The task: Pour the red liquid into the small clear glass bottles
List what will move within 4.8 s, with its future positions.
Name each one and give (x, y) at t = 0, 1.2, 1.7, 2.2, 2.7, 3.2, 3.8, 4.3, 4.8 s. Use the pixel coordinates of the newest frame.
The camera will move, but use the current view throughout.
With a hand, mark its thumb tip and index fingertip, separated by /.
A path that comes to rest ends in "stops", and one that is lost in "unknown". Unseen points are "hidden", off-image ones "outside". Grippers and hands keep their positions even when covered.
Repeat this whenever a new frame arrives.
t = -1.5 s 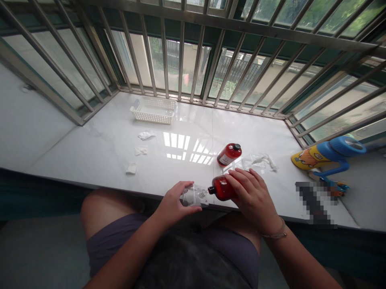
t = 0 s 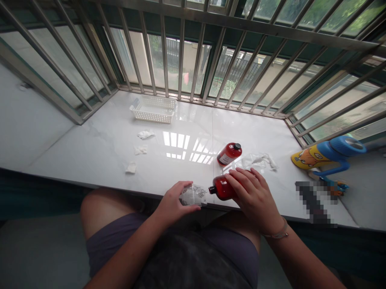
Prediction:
large red bottle: (229, 185) (230, 185) (231, 184) (232, 184) (233, 182) (235, 182) stops
right hand: (234, 187)/(225, 177) (236, 186)/(224, 177) (236, 186)/(225, 176) (236, 185)/(225, 176) (238, 184)/(225, 174) stops

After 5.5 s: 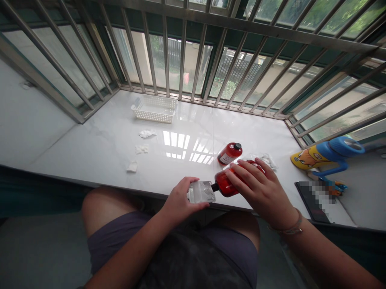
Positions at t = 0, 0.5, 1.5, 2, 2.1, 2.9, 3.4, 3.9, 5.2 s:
large red bottle: (236, 179) (235, 178) (234, 178) (231, 177) (231, 177) (227, 179) (237, 182) (241, 180) (244, 179)
square clear glass bottle: (201, 193) (202, 192) (201, 192) (200, 193) (200, 193) (197, 187) (184, 159) (192, 161) (197, 162)
left hand: (207, 205)/(199, 182) (208, 205)/(199, 182) (206, 205)/(198, 182) (207, 206)/(197, 183) (206, 206)/(197, 183) (201, 199)/(192, 177) (187, 168)/(179, 152) (195, 167)/(188, 154) (236, 193)/(233, 166)
right hand: (241, 182)/(225, 174) (240, 181)/(224, 174) (237, 181)/(222, 175) (235, 180)/(220, 175) (235, 180)/(220, 175) (225, 185)/(230, 166) (227, 187)/(242, 174) (236, 186)/(247, 172) (264, 181)/(260, 177)

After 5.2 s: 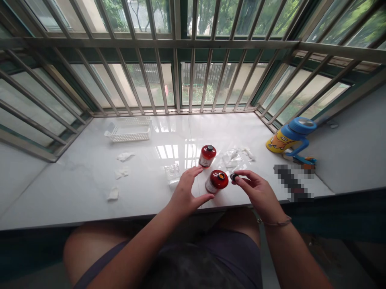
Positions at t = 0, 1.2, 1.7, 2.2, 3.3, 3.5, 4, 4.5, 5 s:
black bottle cap: (233, 177) (223, 176) stops
smaller red bottle with black cap: (207, 156) (207, 156) (207, 156) (207, 156) (207, 156) (207, 156) (208, 155) (177, 144) (152, 146)
square clear glass bottle: (230, 157) (230, 157) (230, 157) (230, 157) (230, 157) (230, 157) (231, 160) (209, 146) (184, 150)
left hand: (213, 197)/(204, 171) (227, 191)/(222, 171) (227, 190)/(221, 170) (222, 188)/(219, 170) (222, 187)/(220, 172) (223, 190)/(219, 170) (211, 163)/(206, 142) (182, 148)/(176, 137) (157, 147)/(143, 135)
right hand: (235, 178)/(234, 174) (237, 172)/(233, 170) (236, 175)/(235, 172) (219, 181)/(228, 168) (220, 182)/(219, 178) (219, 185)/(220, 177) (237, 153)/(236, 148) (209, 141)/(208, 138) (185, 143)/(185, 137)

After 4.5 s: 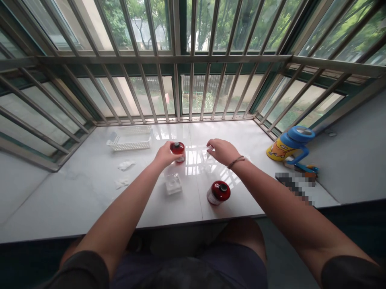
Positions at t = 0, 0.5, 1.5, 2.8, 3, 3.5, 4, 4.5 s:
large red bottle: (218, 193) (218, 193) (225, 161) (227, 154) stops
black bottle cap: (224, 188) (224, 188) (231, 153) (232, 146) stops
smaller red bottle with black cap: (178, 153) (153, 155) stops
square clear glass bottle: (209, 155) (185, 159) stops
crumpled white tissue: (126, 165) (126, 165) (126, 165) (168, 219) (168, 221) (161, 221) (184, 218) (221, 209)
left hand: (183, 157)/(176, 146) (158, 156)/(145, 144) (111, 227)/(114, 225) (162, 231)/(173, 224) (164, 234)/(172, 224) (142, 246)/(148, 241) (114, 254)/(116, 250) (97, 246)/(97, 244)
right hand: (209, 150)/(208, 147) (185, 152)/(185, 146) (234, 157)/(229, 154) (220, 219)/(216, 216) (192, 231)/(183, 230) (163, 226)/(157, 220) (190, 225)/(181, 219) (233, 215)/(219, 208)

